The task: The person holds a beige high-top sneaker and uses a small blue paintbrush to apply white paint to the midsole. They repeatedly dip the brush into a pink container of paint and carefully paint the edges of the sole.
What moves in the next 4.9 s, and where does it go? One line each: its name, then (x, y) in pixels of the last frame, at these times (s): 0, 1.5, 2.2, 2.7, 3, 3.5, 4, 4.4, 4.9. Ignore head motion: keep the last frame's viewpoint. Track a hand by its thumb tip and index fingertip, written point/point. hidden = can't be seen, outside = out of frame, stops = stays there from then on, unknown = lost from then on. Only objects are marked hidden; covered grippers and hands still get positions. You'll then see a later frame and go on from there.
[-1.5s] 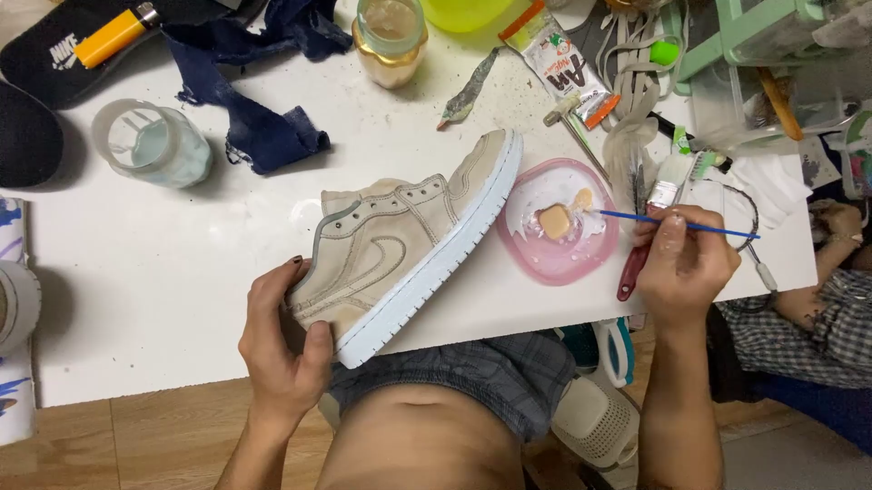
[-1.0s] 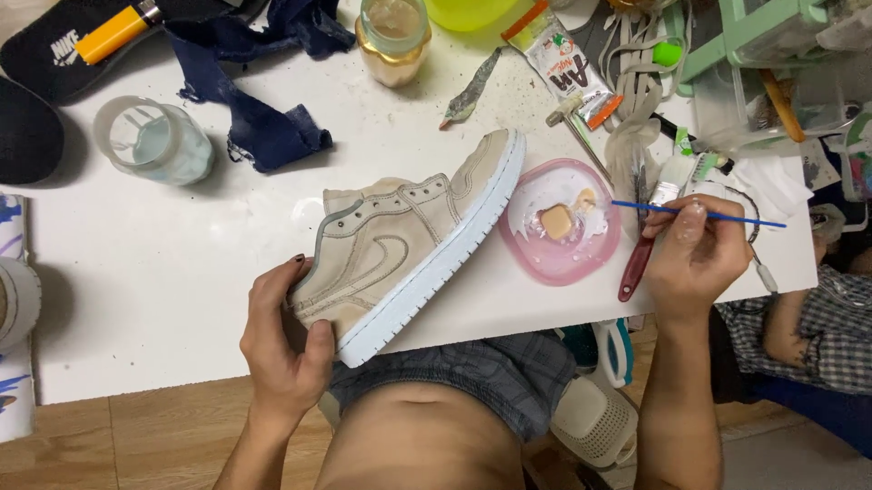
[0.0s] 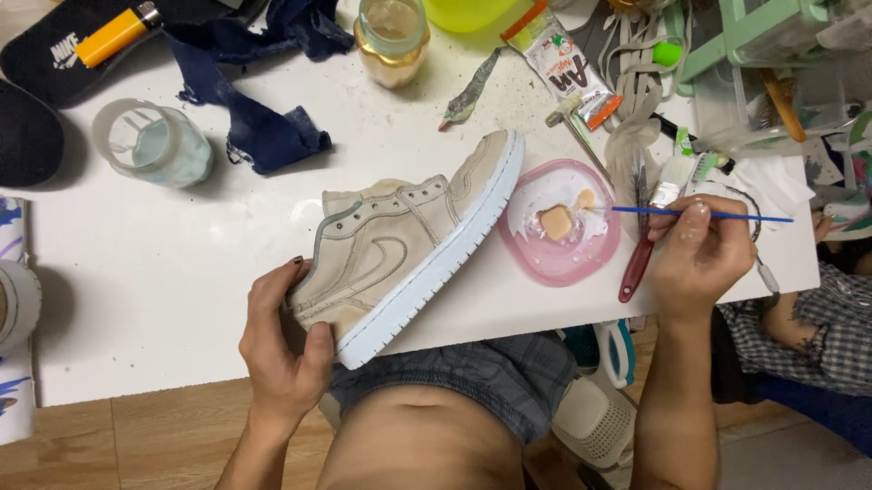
thin blue paintbrush: (694, 214) (684, 210) (679, 203) (687, 191) (681, 195) (692, 196) (666, 231) (686, 222) (674, 212)
right hand: (700, 204)/(678, 210) (691, 200)/(675, 206) (681, 190)/(675, 199) (645, 188)/(648, 192) (642, 189)/(646, 195) (647, 185)/(652, 194) (632, 210)/(630, 220) (646, 202)/(643, 211) (641, 191)/(636, 206)

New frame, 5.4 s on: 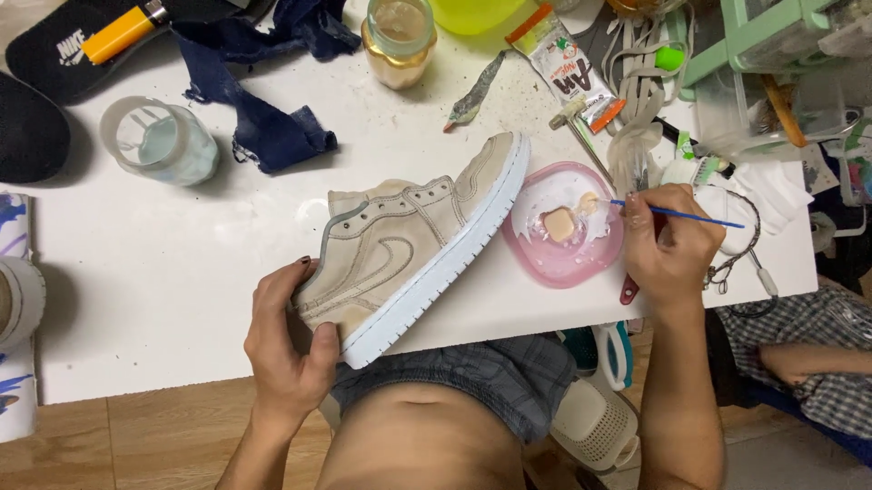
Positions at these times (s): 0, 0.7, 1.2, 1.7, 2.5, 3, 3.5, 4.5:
thin blue paintbrush: (669, 212) (665, 213) (666, 213) (668, 210) (636, 236) (634, 228) (633, 227) (628, 221)
right hand: (637, 196)/(634, 203) (635, 197)/(633, 205) (632, 198)/(634, 213) (636, 193)/(635, 205) (596, 221)/(596, 228) (590, 217)/(593, 226) stops

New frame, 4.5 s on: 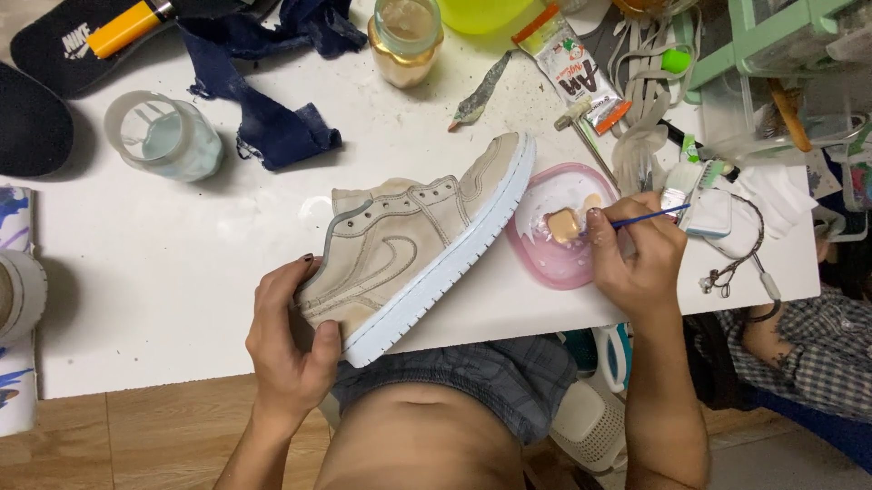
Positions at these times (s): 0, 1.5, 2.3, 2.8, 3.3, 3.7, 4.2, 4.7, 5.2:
thin blue paintbrush: (632, 222) (671, 257) (685, 230) (679, 229) (690, 231) (705, 231) (686, 264) (514, 352) (492, 355)
left hand: (326, 324)/(303, 266) (328, 323)/(304, 265) (327, 323)/(304, 265) (328, 324)/(304, 266) (329, 323)/(306, 267) (348, 335)/(308, 268) (381, 370)/(338, 288) (356, 377)/(344, 322) (394, 349)/(359, 331)
right hand: (593, 212)/(596, 224) (635, 241)/(625, 242) (653, 211)/(645, 215) (650, 209)/(639, 214) (656, 213)/(650, 216) (667, 212)/(663, 219) (710, 274)/(694, 265) (484, 359)/(507, 344) (457, 352)/(483, 344)

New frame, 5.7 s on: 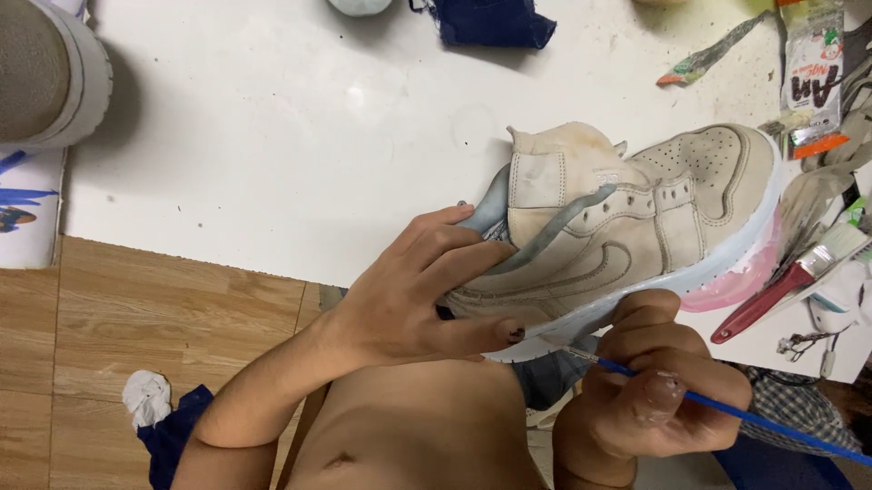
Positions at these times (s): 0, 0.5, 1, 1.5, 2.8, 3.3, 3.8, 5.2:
thin blue paintbrush: (704, 400) (710, 401) (714, 402) (718, 406) (717, 409) (704, 409) (687, 414) (673, 412)
left hand: (517, 323)/(517, 308) (517, 321)/(515, 310) (516, 321)/(517, 317) (517, 324)/(516, 319) (517, 325)/(511, 311) (512, 320)/(512, 326) stops
right hand: (668, 382)/(658, 371) (671, 380)/(667, 368) (679, 382)/(671, 368) (683, 383)/(683, 370) (707, 400)/(699, 385) (686, 395)/(680, 384) (675, 402)/(674, 392) (667, 403)/(672, 395)

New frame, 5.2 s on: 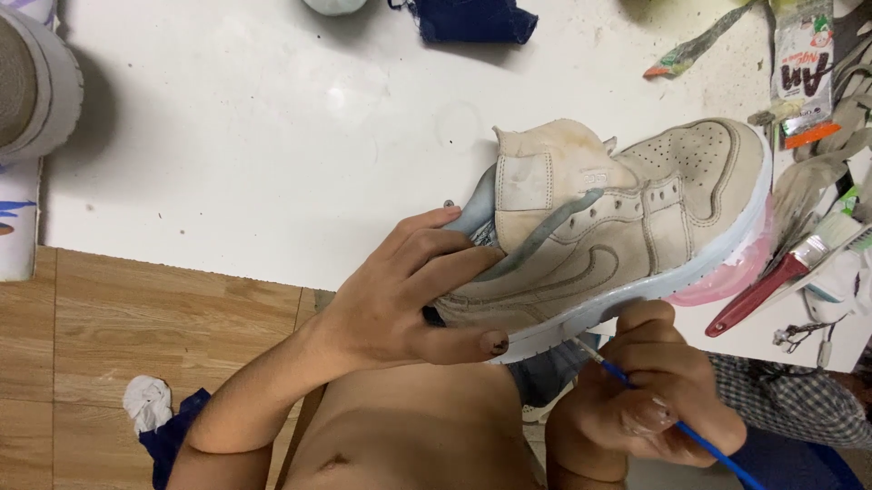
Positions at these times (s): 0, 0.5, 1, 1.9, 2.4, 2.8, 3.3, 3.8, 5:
beige sneaker with pale blue sole: (608, 240) (607, 240) (608, 241) (607, 249) (614, 208) (600, 185) (628, 197) (681, 229) (671, 220)
thin blue paintbrush: (664, 412) (660, 411) (662, 412) (867, 482) (842, 466) (763, 400) (813, 394) (846, 367) (855, 322)
left hand: (507, 326)/(503, 329) (508, 323)/(504, 329) (506, 324)/(504, 329) (500, 337)/(474, 304) (588, 332)/(534, 360) (583, 354)/(520, 277) (574, 364)/(546, 264) (587, 181)/(670, 183) (697, 144)/(758, 72)
right hand: (656, 404)/(663, 395) (660, 410)/(654, 396) (672, 415)/(667, 402) (843, 461)/(796, 446) (816, 436)/(798, 441) (747, 374)/(733, 356) (799, 375)/(811, 380) (827, 313)/(807, 313) (821, 277)/(811, 277)

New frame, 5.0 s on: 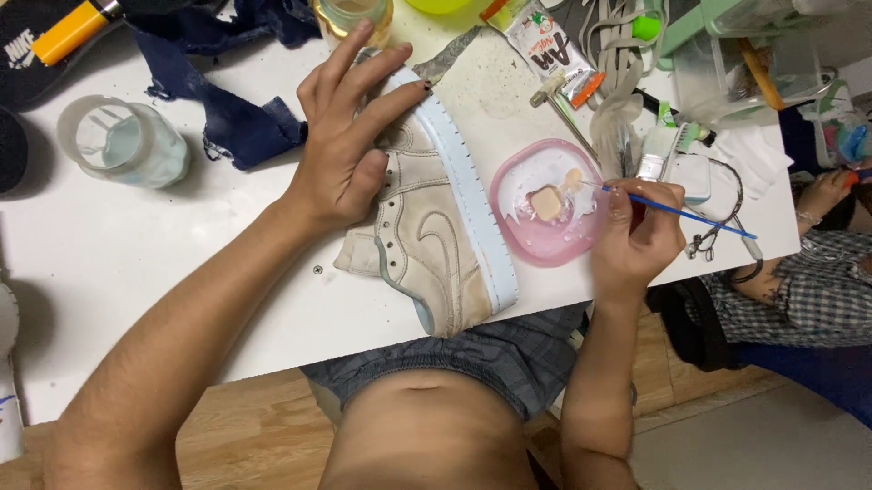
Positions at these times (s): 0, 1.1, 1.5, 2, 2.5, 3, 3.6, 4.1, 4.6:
thin blue paintbrush: (668, 208) (645, 234) (648, 238) (626, 228) (639, 229) (644, 326) (602, 355) (591, 359) (592, 362)
right hand: (621, 187)/(622, 189) (591, 211)/(600, 212) (587, 210)/(594, 213) (576, 206)/(579, 211) (584, 206)/(590, 210) (575, 304)/(583, 305) (546, 323)/(560, 319) (540, 328)/(546, 323) (543, 329)/(546, 330)

